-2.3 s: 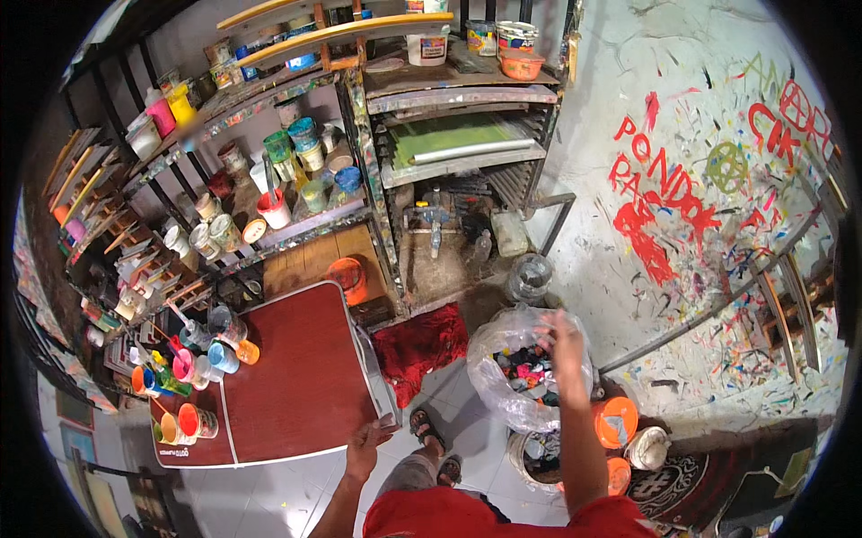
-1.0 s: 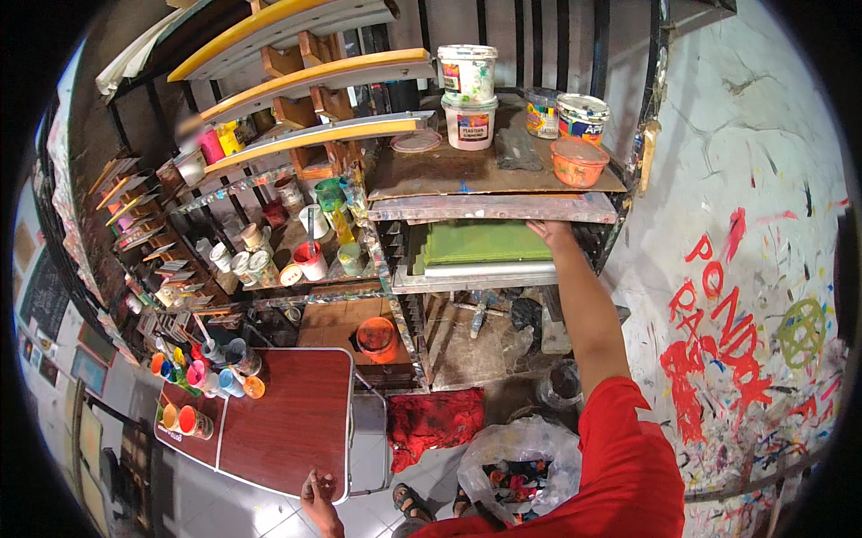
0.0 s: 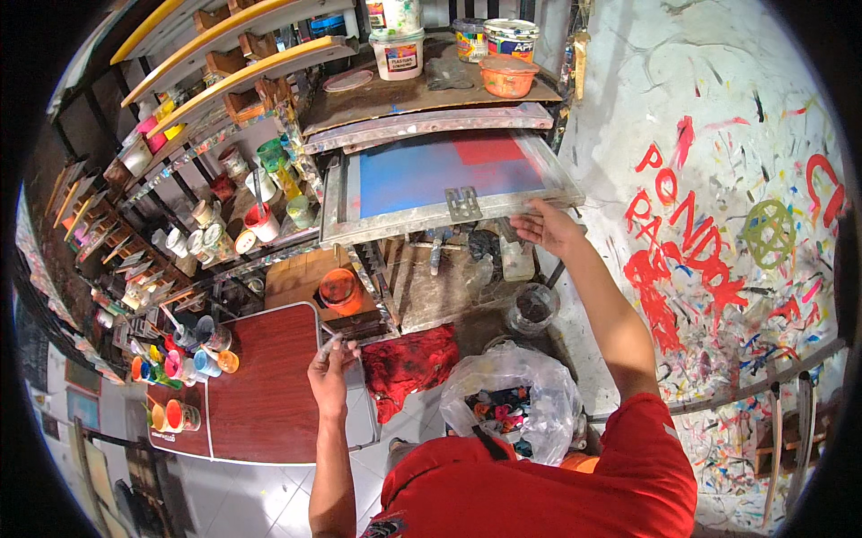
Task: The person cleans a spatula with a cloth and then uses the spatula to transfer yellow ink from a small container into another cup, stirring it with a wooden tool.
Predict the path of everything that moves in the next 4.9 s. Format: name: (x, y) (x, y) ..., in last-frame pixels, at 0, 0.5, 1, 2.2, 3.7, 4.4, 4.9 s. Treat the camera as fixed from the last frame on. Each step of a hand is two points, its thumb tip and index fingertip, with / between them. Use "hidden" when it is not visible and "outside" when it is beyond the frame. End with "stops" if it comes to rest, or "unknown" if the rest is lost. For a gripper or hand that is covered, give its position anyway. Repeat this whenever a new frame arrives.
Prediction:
screen frame with blue and red mesh: (444, 178) (452, 201) (458, 205) (424, 190) (434, 153) stops
left hand: (336, 345)/(342, 336) (313, 314)/(305, 300) (325, 309)/(322, 298) (341, 268)/(324, 260) (321, 325)/(322, 341) outside outside
right hand: (531, 201)/(526, 207) (545, 247)/(535, 248) (550, 257)/(542, 260) (582, 217)/(584, 204) (460, 347)/(471, 330) (310, 333)/(322, 333) (271, 249)/(286, 222)

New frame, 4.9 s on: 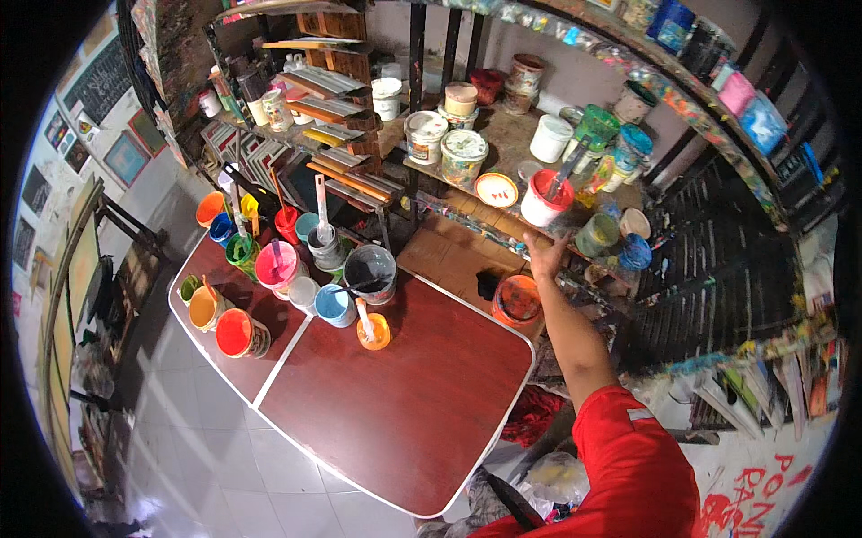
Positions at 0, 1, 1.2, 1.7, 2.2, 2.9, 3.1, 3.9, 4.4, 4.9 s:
screen frame with orange mesh: (764, 385) (764, 385) (764, 385) (764, 385) (764, 385) (764, 385) (764, 385) (782, 371) (784, 408) (758, 514)
white tub of red ink with a metal stirrer: (545, 198) (468, 409) (380, 448) (287, 378) (270, 370) stops
left hand: outside outside outside outside/(293, 537) outside/(273, 530) (327, 515)/(333, 518) (397, 504)/(398, 505) (777, 360)/(754, 344) (775, 403)/(760, 388) outside
right hand: (526, 235)/(568, 225) (446, 419)/(483, 401) (365, 458)/(393, 435) (280, 395)/(307, 370) (289, 401)/(303, 369) (622, 514)/(615, 517) (698, 498)/(688, 499) (803, 411)/(789, 402) (788, 459)/(782, 450) unknown

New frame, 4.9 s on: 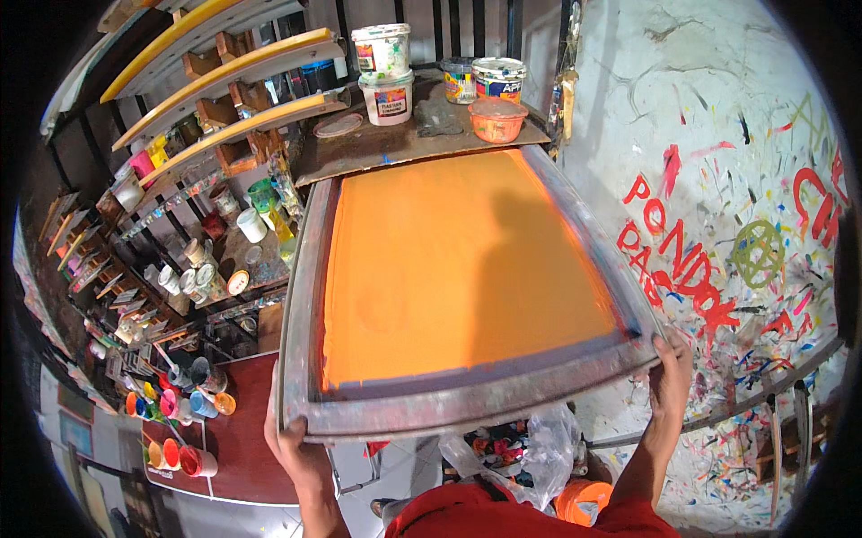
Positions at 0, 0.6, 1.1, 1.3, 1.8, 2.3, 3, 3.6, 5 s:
screen frame with orange mesh: (461, 276) (470, 311) (426, 292) (421, 280) (424, 244) (422, 239) (414, 205) (409, 189) (409, 189)
left hand: (295, 418)/(293, 380) (303, 486)/(299, 442) (296, 439)/(281, 389) (279, 389)/(278, 359) (286, 340)/(293, 313) (282, 325)/(293, 303) (289, 303)/(299, 291) outside outside
right hand: (659, 339)/(650, 329) (681, 384)/(673, 367) (679, 364)/(671, 346) (667, 336)/(651, 347) (649, 279)/(628, 289) (640, 263)/(628, 261) (627, 241)/(600, 229) (370, 416)/(370, 422) (140, 382)/(141, 361)

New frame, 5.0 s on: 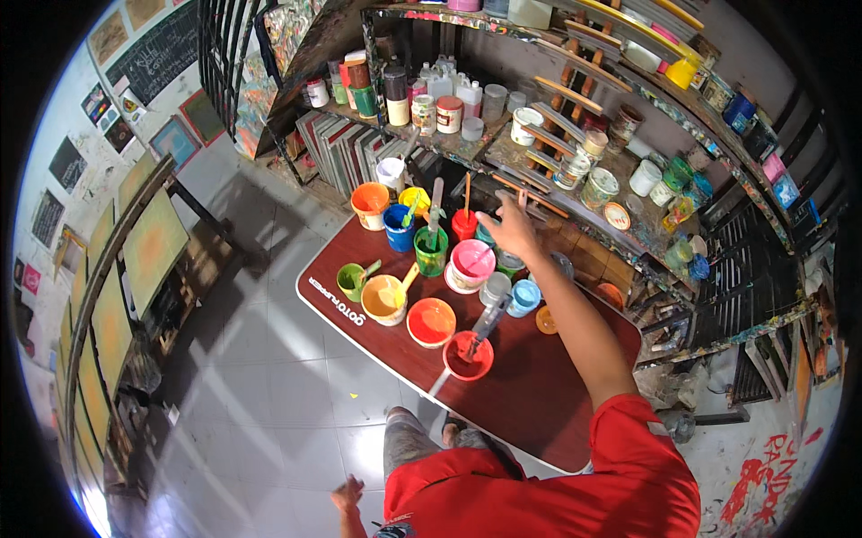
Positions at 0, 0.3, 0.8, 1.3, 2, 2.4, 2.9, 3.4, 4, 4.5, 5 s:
long metal spatula with green ink: (435, 213) (435, 213) (435, 214) (451, 238) (456, 270) (462, 277) (465, 277) (464, 277) (461, 268) (450, 266) (458, 281)
left hand: (348, 467)/(356, 475) (326, 464)/(335, 468) (290, 418)/(299, 425) (303, 393)/(309, 401) (307, 407)/(312, 414) (317, 411)/(321, 417) (326, 415)/(329, 422) (323, 411)/(328, 418) (325, 413)/(328, 419) (324, 419)/(326, 421) (328, 414)/(331, 416)
right hand: (489, 215)/(509, 193) (431, 195)/(461, 187) (434, 191)/(444, 194) (462, 241)/(469, 242) (473, 308)/(474, 288) (480, 317)/(482, 297) (487, 314)/(489, 297) (493, 316)/(493, 297) (485, 301)/(488, 293) (475, 292)/(467, 300) (489, 308)/(480, 320)

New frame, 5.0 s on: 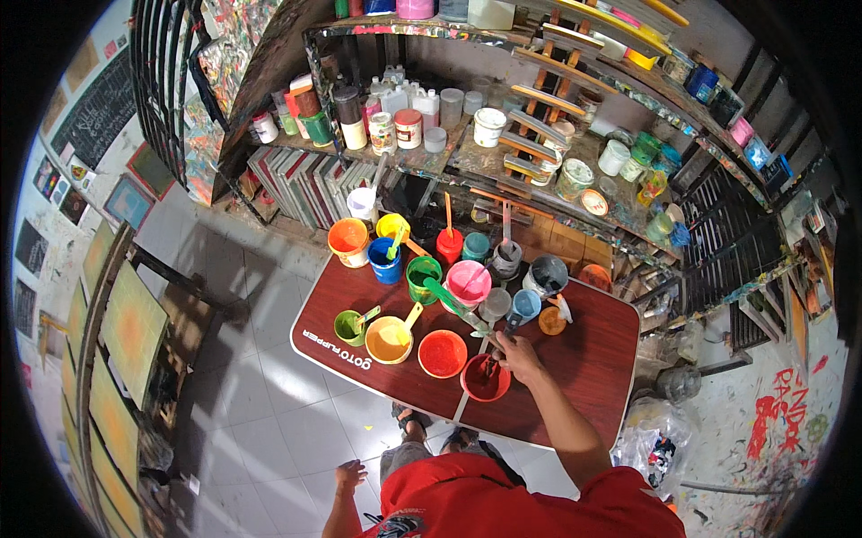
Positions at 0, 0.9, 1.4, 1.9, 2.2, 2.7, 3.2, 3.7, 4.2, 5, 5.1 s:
long metal spatula with green ink: (462, 311) (475, 318) (450, 302) (465, 318) (465, 320) (480, 309) (504, 279) (678, 399) outside outside outside
left hand: (357, 460)/(360, 460) (357, 459)/(362, 459) (353, 456)/(356, 457) (361, 466)/(365, 468) (362, 456)/(365, 456) (361, 459)/(365, 463) (360, 461)/(362, 462) (361, 454)/(362, 461) (377, 445)/(381, 444) (554, 496)/(546, 493) (566, 496)/(558, 493)
right hand: (499, 332)/(492, 345) (512, 337)/(502, 349) (478, 335)/(478, 318) (494, 357)/(494, 338) (503, 358)/(498, 338) (509, 350)/(508, 338) (527, 341)/(510, 336) (639, 441)/(633, 440) outside outside outside

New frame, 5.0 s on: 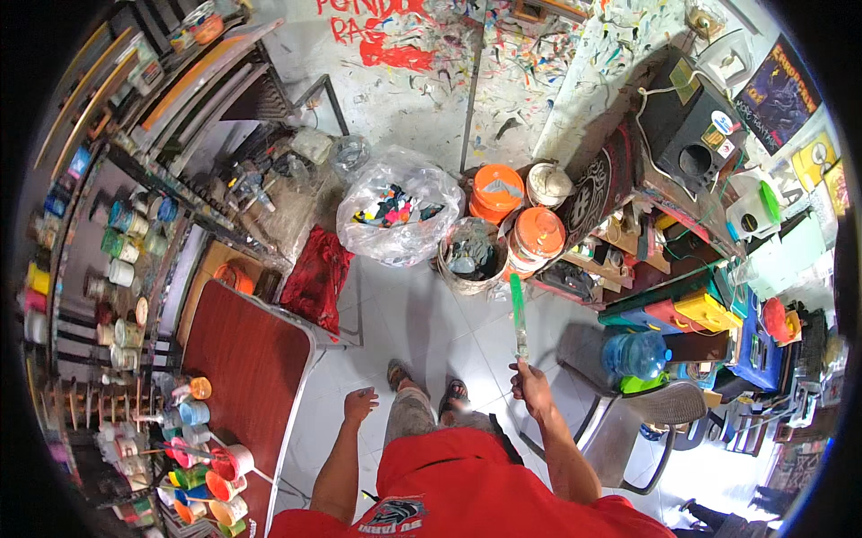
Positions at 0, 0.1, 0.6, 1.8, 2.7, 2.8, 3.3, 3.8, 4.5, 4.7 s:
long metal spatula with green ink: (520, 320) (519, 309) (513, 272) (530, 255) (491, 188) (491, 188) (494, 188) (486, 186) (494, 202) (494, 207)
small grey cloth: (500, 187) (500, 187) (500, 187) (491, 204) (500, 215) (497, 214) (501, 220) (494, 218) stops
left hand: (372, 388)/(375, 392) (377, 372)/(378, 377) (393, 252)/(387, 252) (493, 200)/(487, 199) (490, 200)/(489, 206) (493, 200)/(490, 204) (496, 203)/(493, 214) (491, 202)/(492, 210) (488, 201)/(486, 212) (487, 205)/(482, 210)
right hand: (522, 359)/(510, 369) (522, 347)/(510, 358) (504, 302)/(495, 316) (520, 283)/(512, 297) (495, 229)/(491, 243) (496, 230)/(490, 245) (498, 229)/(493, 244) (493, 226)/(493, 242) (499, 235)/(501, 254) (501, 240)/(503, 260)

